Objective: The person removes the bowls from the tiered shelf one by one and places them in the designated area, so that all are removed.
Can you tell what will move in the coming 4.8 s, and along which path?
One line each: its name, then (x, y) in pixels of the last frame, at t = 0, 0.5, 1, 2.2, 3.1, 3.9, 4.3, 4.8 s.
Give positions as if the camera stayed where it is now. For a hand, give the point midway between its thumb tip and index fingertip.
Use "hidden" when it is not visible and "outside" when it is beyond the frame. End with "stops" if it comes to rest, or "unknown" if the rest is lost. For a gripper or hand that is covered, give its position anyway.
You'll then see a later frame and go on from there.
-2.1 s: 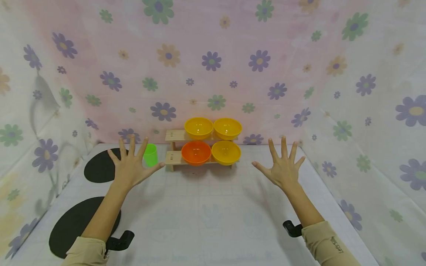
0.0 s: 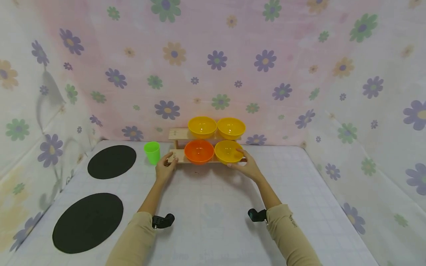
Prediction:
yellow plastic bowl: (229, 151) (230, 152) (229, 153) (223, 169) (204, 183) (190, 189) stops
right hand: (237, 156) (239, 156) (238, 157) (233, 174) (214, 187) (200, 191) (198, 192) (202, 182)

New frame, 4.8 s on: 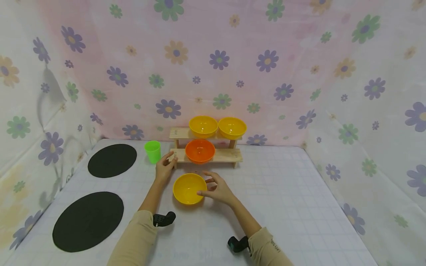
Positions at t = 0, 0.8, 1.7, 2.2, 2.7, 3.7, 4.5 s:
orange plastic bowl: (200, 151) (200, 151) (203, 153) (208, 155) (215, 158) (222, 172) (223, 183)
right hand: (203, 182) (209, 155) (211, 154) (216, 157) (225, 161) (231, 174) (233, 187)

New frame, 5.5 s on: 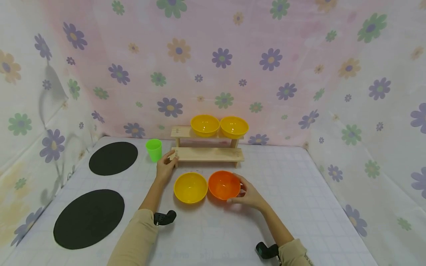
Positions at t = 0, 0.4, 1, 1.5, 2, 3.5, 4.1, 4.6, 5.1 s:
yellow plastic bowl: (234, 127) (234, 127) (234, 127) (234, 127) (234, 127) (249, 143) (253, 161) (254, 173) (256, 181)
right hand: (234, 186) (241, 166) (249, 133) (241, 130) (241, 130) (257, 146) (261, 164) (263, 176) (264, 184)

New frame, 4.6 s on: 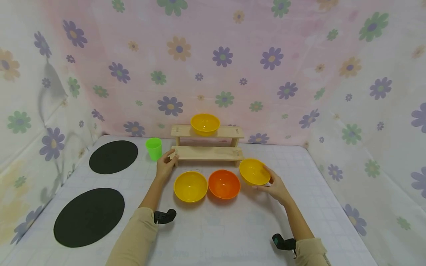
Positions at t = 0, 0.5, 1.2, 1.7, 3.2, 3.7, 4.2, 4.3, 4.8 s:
yellow plastic bowl: (255, 172) (256, 180) (256, 184) (263, 181) stops
right hand: (264, 175) (264, 183) (263, 185) (265, 177) (229, 128) (218, 125) (214, 127) (215, 127) (219, 130)

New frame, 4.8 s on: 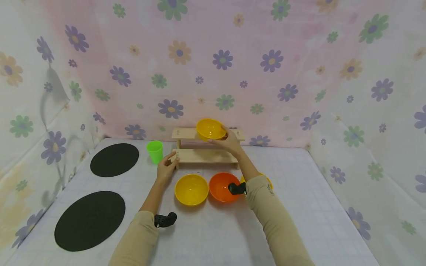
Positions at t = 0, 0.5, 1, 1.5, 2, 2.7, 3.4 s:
yellow plastic bowl: (211, 130) (222, 134) (239, 137) (255, 146) (269, 156) (285, 173) (288, 186)
right hand: (220, 132) (232, 136) (249, 140) (264, 148) (278, 158) (295, 176) (299, 190)

